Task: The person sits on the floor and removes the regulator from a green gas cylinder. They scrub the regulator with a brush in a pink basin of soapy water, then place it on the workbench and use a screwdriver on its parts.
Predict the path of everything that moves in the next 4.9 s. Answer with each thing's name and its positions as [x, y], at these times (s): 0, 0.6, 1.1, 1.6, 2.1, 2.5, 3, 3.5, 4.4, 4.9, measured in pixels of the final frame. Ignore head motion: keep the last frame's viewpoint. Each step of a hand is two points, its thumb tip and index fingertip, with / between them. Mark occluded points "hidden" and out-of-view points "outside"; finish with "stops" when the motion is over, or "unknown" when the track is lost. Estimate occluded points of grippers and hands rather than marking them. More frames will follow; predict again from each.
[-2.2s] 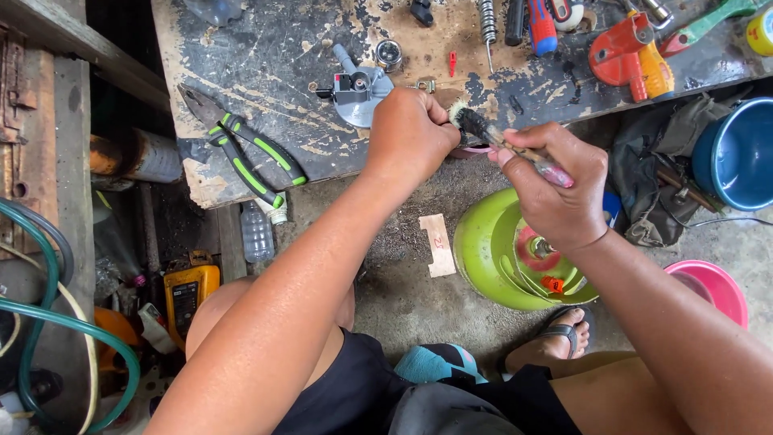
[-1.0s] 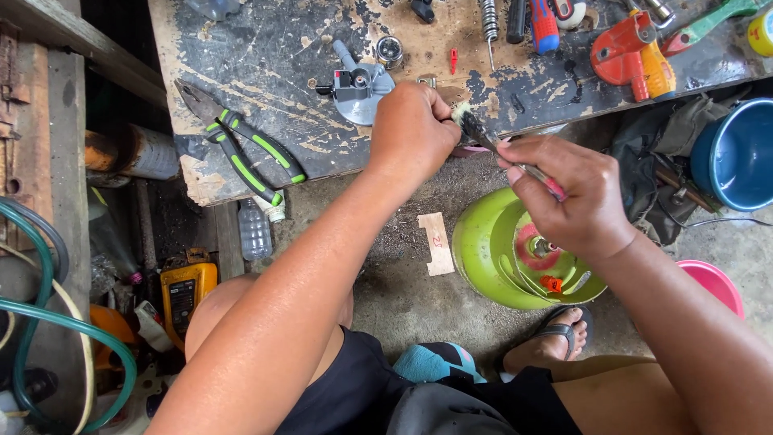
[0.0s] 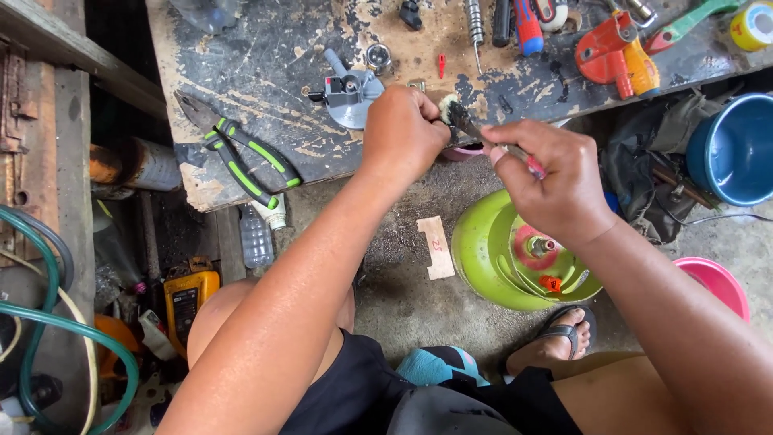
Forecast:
pink-handled brush: [495, 139] [511, 137] [510, 136] [502, 140] [506, 145] [574, 81] [554, 78] [528, 111] stops
gray gas regulator with gauge: [353, 97] [353, 97] [353, 97] [353, 97] [353, 97] [353, 97] [379, 83] [380, 101] [380, 92] [382, 93]
left hand: [441, 133]/[444, 127] [443, 138]/[447, 133] [446, 139]/[447, 133] [446, 138]/[447, 132] [447, 139]/[448, 135] [433, 134]/[443, 147] [387, 76]/[385, 72] [371, 117]/[386, 67] [383, 96]/[376, 60] [389, 96]/[368, 51]
right hand: [496, 141]/[481, 137] [511, 133]/[497, 130] [508, 138]/[493, 135] [505, 140]/[494, 136] [506, 150]/[494, 149] [558, 105]/[564, 88] [508, 130]/[537, 86] [471, 135]/[475, 112] [461, 117]/[477, 119] [540, 51]/[543, 45]

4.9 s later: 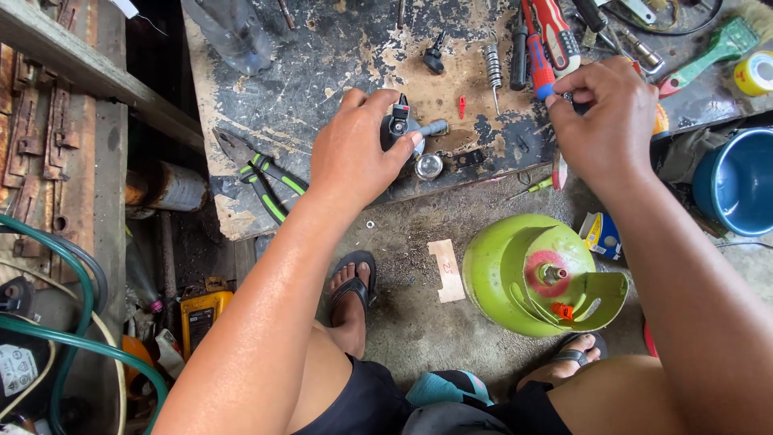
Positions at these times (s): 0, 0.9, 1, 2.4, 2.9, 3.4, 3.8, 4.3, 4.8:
gray gas regulator with gauge: [405, 130] [405, 137] [405, 139] [406, 138] [406, 141] [414, 141] [413, 141] [411, 136] [421, 137]
thin metal pick with striped grip: [494, 69] hidden hidden [407, 106] [411, 106] [416, 107] hidden hidden hidden
left hand: [414, 137]/[396, 96] [409, 140]/[401, 111] [409, 142]/[401, 115] [407, 142]/[398, 113] [398, 144]/[398, 117] [399, 120]/[405, 109] [401, 120]/[405, 110] [411, 129]/[406, 105] [441, 181]/[404, 99]
right hand: [554, 96]/[558, 91] [458, 82]/[455, 86] [431, 105]/[427, 94] [445, 96]/[421, 102] [433, 102]/[438, 105] [452, 99]/[415, 100] [447, 100]/[426, 107] [443, 112]/[444, 113] [453, 118]/[439, 101]

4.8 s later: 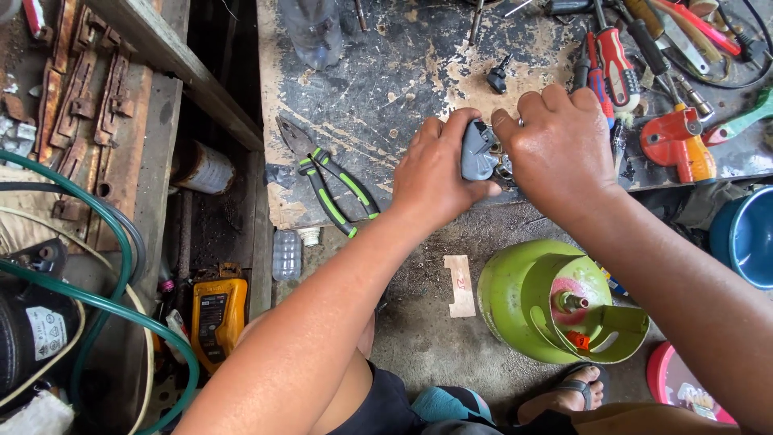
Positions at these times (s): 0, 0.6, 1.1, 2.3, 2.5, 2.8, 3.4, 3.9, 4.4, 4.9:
gray gas regulator with gauge: [479, 151] [478, 87] [463, 96] [465, 125] [461, 131] [458, 141] stops
thin metal pick with striped grip: hidden [555, 142] [567, 168] [591, 191] [590, 193] [588, 185] [583, 185] [632, 119] [582, 114] [582, 114]
left hand: [500, 196]/[475, 112] [505, 111]/[489, 52] [493, 130]/[468, 67] [472, 95]/[475, 113] [470, 91]/[477, 113] [480, 122]/[473, 123] [482, 158]/[474, 128] [481, 145]/[470, 135] [470, 147]/[461, 135] [476, 135]/[466, 129]
right hand: [519, 137]/[507, 119] [527, 140]/[518, 127] [532, 164]/[524, 150] [529, 178]/[521, 160] [525, 179]/[515, 162] [520, 171]/[514, 156] [517, 168]/[505, 156] [570, 123]/[576, 88] [599, 83]/[577, 87] [587, 124]/[604, 56]

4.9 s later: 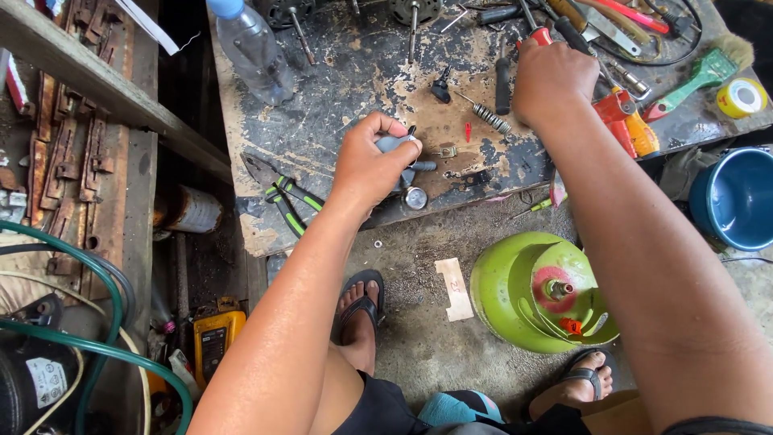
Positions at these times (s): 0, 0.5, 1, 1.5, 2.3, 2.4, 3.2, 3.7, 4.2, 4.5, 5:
red and blue screwdriver: [527, 82] [515, 74] [518, 75] [505, 93] [490, 126] [492, 125] [491, 126] [487, 110] [475, 133] [493, 110] [504, 113]
right hand: [529, 118]/[533, 54] [538, 82]/[519, 85] [532, 92]/[515, 104] [493, 81]/[503, 66] [494, 110]/[512, 101] [498, 110]/[516, 100] [454, 134]/[482, 112] [458, 124]/[480, 100] [440, 139]/[460, 125] [451, 124]/[468, 108] [462, 124]/[472, 111]

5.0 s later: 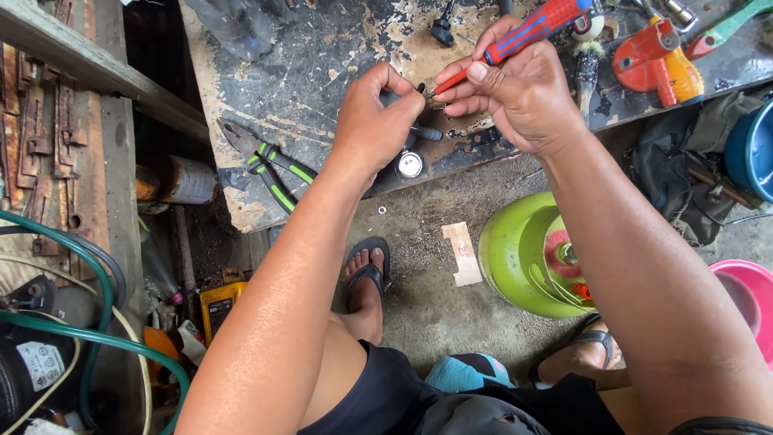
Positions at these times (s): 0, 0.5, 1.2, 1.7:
red and blue screwdriver: [516, 41] [495, 47] [519, 70] [507, 50]
left hand: [414, 103]/[411, 101] [408, 109]/[407, 104] [403, 114]/[404, 105] [402, 121]/[405, 107]
right hand: [467, 70]/[479, 53] [447, 78]/[459, 62] [456, 82]/[479, 73] [447, 84]/[465, 64]

